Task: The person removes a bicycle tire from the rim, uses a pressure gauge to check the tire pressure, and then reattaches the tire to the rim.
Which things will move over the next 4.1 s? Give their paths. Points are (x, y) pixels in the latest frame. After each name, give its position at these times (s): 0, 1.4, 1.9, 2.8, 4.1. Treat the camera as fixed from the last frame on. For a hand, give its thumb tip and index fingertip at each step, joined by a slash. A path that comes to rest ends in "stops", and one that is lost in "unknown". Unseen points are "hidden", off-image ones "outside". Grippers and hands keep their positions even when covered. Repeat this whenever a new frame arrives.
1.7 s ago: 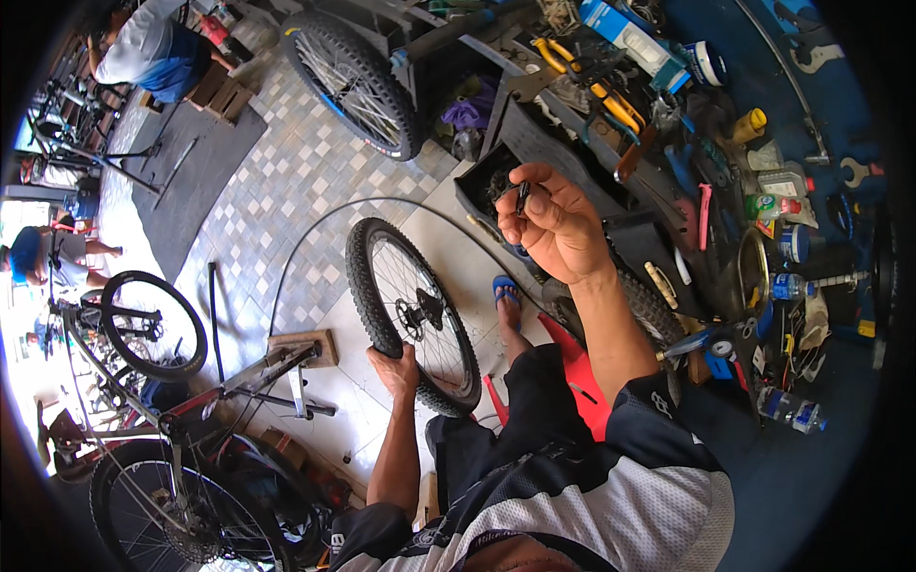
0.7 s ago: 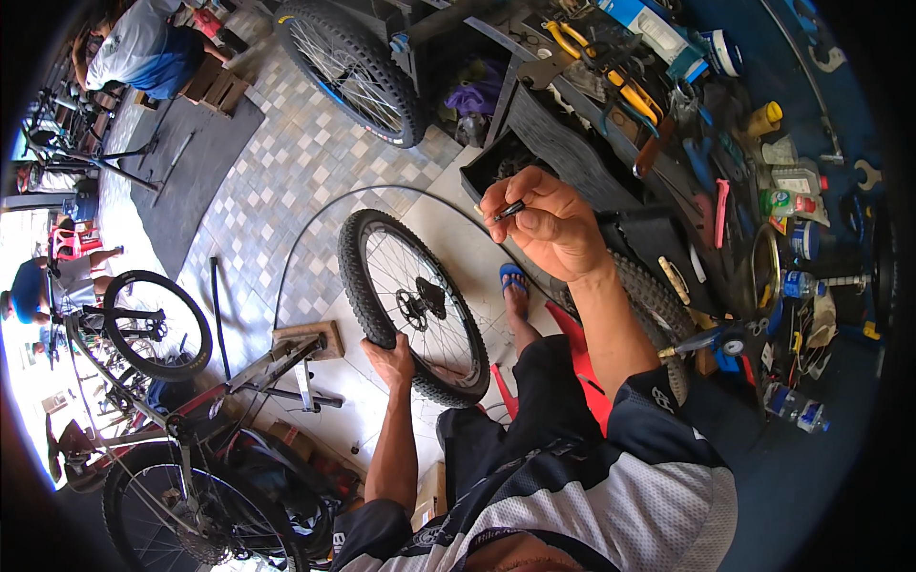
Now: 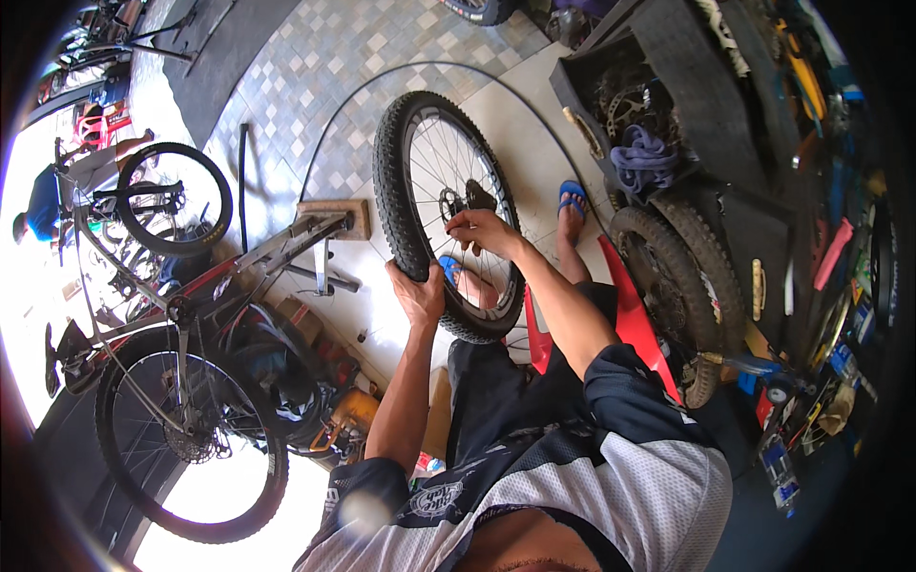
right hand: (449, 234)/(446, 231) (422, 231)/(431, 256) (429, 229)/(428, 242) (426, 241)/(422, 248) (421, 234)/(424, 255)

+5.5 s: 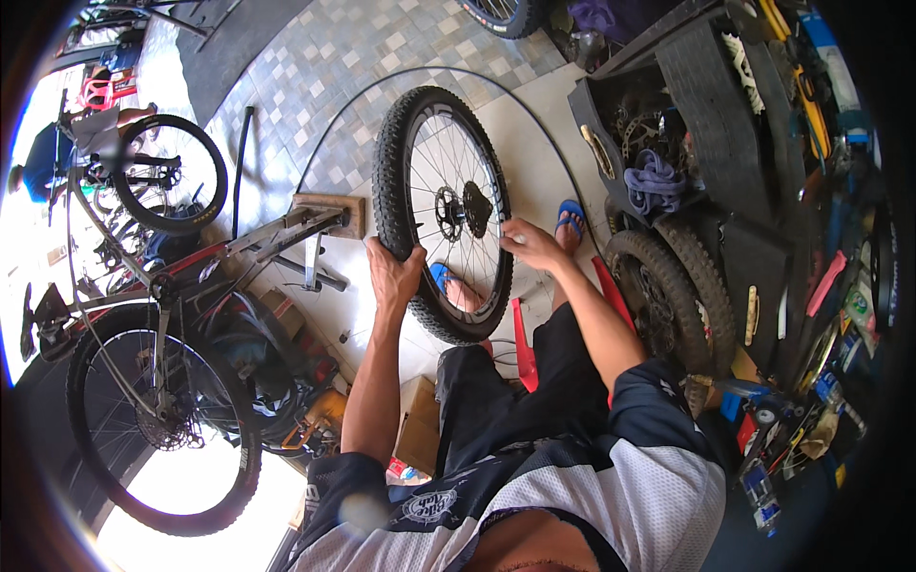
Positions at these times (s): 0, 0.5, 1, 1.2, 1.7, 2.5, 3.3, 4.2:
knobby bicycle wheel with white-lettered rim: (444, 214) (458, 213) (462, 271) (420, 289) (356, 299) (302, 236) (331, 209) (302, 222)
left hand: (417, 249)/(387, 247) (447, 256)/(416, 242) (434, 332)/(418, 306) (371, 336)/(358, 312) (365, 351)/(348, 337) (203, 284)/(220, 286) (273, 313)/(304, 284) (229, 308)/(262, 294)
right hand: (496, 242)/(502, 230) (570, 250)/(576, 226) (539, 221)/(509, 194) (485, 282)/(463, 253) (392, 302)/(358, 261) (569, 79)/(562, 97) outside (468, 32)/(533, 20)

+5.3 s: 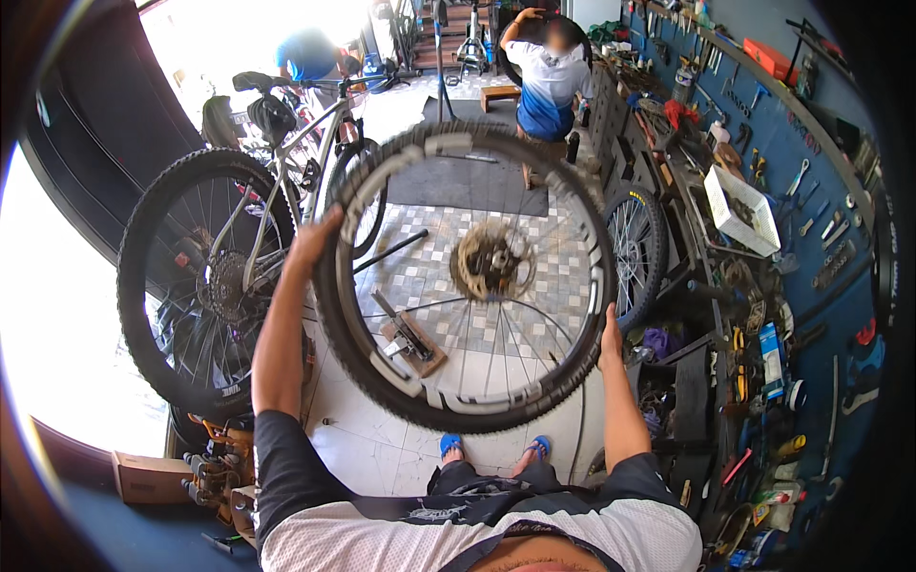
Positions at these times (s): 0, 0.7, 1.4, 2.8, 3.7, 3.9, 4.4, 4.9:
knobby bicycle wheel with white-lettered rim: (469, 275) (550, 353) (534, 272) (591, 283) (576, 285) (590, 255) (599, 315) (608, 325)
left hand: (340, 211)/(337, 230) (426, 339)/(441, 356) (394, 314)/(401, 315) (432, 313)/(455, 324) (440, 358)/(435, 361) (419, 268)/(400, 254) (482, 239)/(480, 218) (549, 257)/(555, 212)
right hand: (619, 303)/(607, 311) (660, 289)/(676, 297) (677, 255)/(682, 250) (722, 229)/(727, 218) (613, 303)/(629, 265) (648, 312)/(670, 259) (676, 376)/(712, 350) (649, 423)/(680, 414)

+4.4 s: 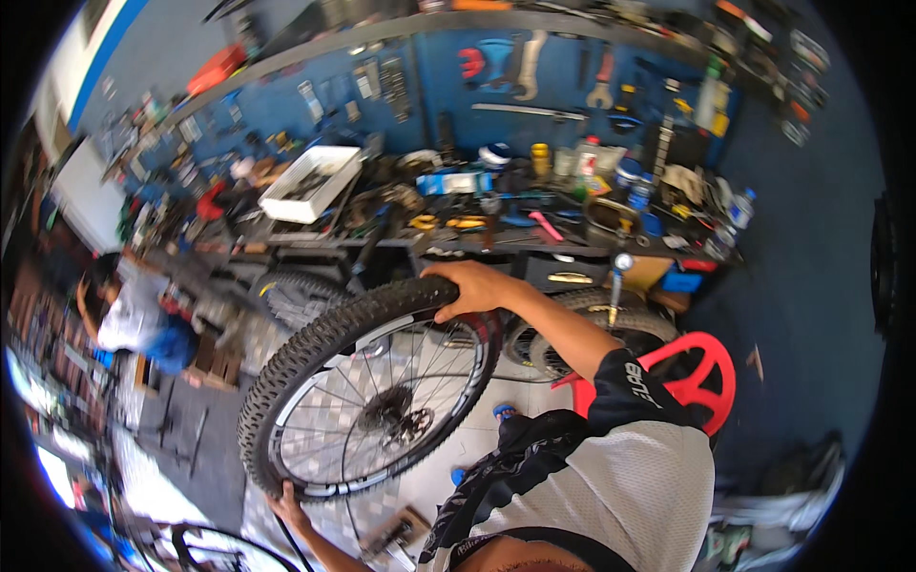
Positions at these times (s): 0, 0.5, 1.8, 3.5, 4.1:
knobby bicycle wheel with white-lettered rim: (372, 389) (383, 383) (188, 379) (168, 324) (142, 406)
left hand: (287, 480)/(266, 473) (306, 440)/(263, 422) (178, 400)/(155, 400) (170, 335)/(159, 330) (136, 420)/(122, 420)
right hand: (444, 321)/(426, 277) (490, 334)/(485, 299) (264, 289)/(263, 278) (117, 214)/(114, 214) (143, 398)/(136, 399)

